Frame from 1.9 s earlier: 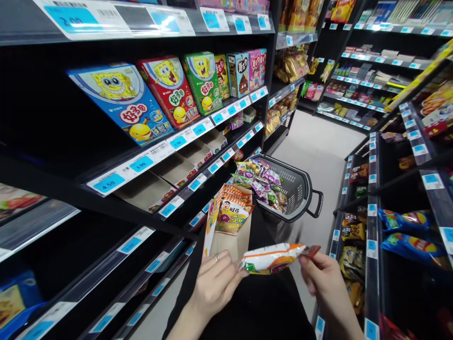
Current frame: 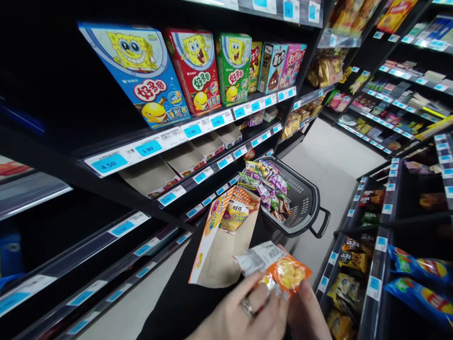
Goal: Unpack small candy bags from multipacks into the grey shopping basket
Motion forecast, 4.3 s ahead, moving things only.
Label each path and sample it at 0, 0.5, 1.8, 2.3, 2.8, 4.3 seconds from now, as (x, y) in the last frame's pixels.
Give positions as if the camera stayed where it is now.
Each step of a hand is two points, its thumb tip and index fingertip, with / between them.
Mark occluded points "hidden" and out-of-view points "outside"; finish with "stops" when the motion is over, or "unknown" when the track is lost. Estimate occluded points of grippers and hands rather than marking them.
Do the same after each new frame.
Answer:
orange and white candy bag: (273, 268) (287, 322) (267, 302) (269, 301) (284, 297) (283, 289)
left hand: (272, 311)/(285, 303) (262, 339)/(268, 267) (252, 282)/(245, 297) (243, 272)/(235, 259) (243, 273)/(250, 271) (253, 269)/(257, 245)
right hand: (299, 276)/(274, 252) (314, 338)/(299, 254) (302, 287)/(300, 303) (300, 290)/(297, 292) (308, 309)/(311, 297) (302, 283)/(295, 281)

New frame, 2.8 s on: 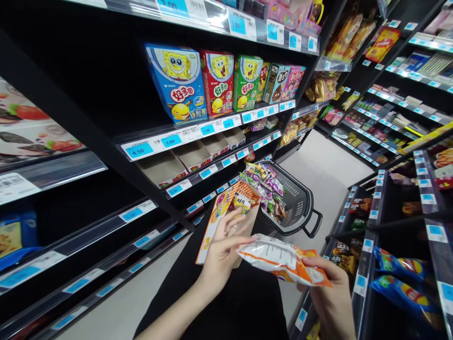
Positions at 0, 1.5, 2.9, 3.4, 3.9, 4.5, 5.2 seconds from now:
orange and white candy bag: hidden hidden (237, 196) (266, 220) (270, 239) (272, 246) (265, 255)
left hand: (250, 242)/(255, 242) (256, 246)/(258, 228) (232, 220)/(227, 200) (235, 226)/(235, 211) (256, 250)/(251, 212) (259, 255)/(260, 242) (257, 242)/(247, 257)
right hand: (300, 272)/(303, 265) (296, 261)/(289, 263) (240, 205)/(240, 192) (277, 221)/(275, 217) (295, 246)/(291, 237) (291, 257)/(296, 240) (289, 247)/(288, 255)

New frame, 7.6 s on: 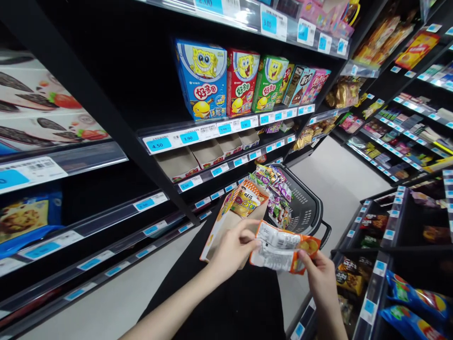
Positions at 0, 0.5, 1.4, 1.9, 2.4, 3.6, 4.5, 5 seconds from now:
orange and white candy bag: (283, 249) (287, 213) hidden hidden hidden hidden hidden hidden
orange and white candy bag: hidden hidden (253, 200) (271, 245) (276, 254) (284, 271) (281, 271) (280, 268)
left hand: (257, 238)/(259, 223) (248, 221)/(255, 201) (241, 209)/(247, 224) (253, 247)/(257, 215) (262, 263)/(262, 246) (270, 265)/(266, 257) (263, 256)/(261, 265) (273, 262)/(270, 258)
right hand: (300, 249)/(295, 246) (297, 211)/(299, 211) (275, 211)/(267, 209) (305, 260)/(301, 236) (293, 272)/(297, 249) (300, 299)/(310, 266) (317, 266)/(311, 280) (301, 280)/(302, 278)

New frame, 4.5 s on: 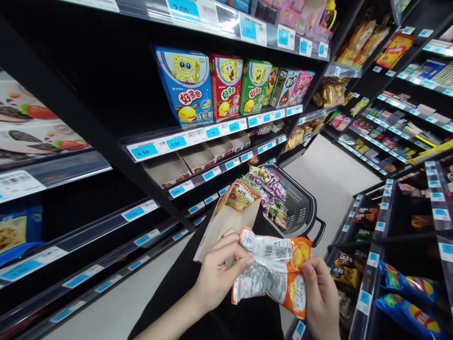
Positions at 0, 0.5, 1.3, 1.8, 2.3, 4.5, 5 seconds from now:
orange and white candy bag: (272, 271) (271, 268) (269, 268) (264, 271) (272, 272) (278, 289) (277, 268)
left hand: (253, 257)/(251, 267) (262, 262)/(261, 259) (260, 258)/(254, 267) (248, 250)/(241, 239) (247, 254)/(252, 244) (258, 262)/(255, 248) (257, 250)/(250, 254)
right hand: (306, 263)/(301, 277) (291, 277)/(292, 276) (297, 263)/(293, 276) (292, 261)/(295, 270) (306, 264)/(305, 269) (304, 295)/(304, 296) (297, 268)/(290, 265)

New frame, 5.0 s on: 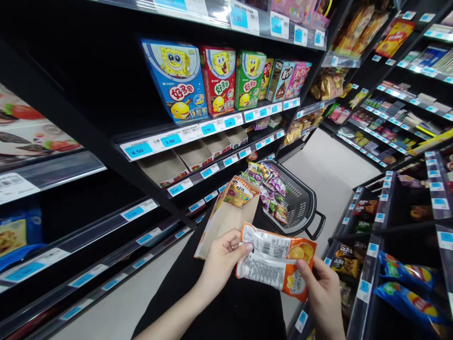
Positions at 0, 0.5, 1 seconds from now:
orange and white candy bag: (276, 262) (289, 260) (288, 209)
left hand: (255, 245)/(249, 249) (245, 240)/(251, 235) (204, 222)/(210, 220)
right hand: (296, 261)/(290, 258) (308, 258)/(305, 262) (287, 215)/(290, 214)

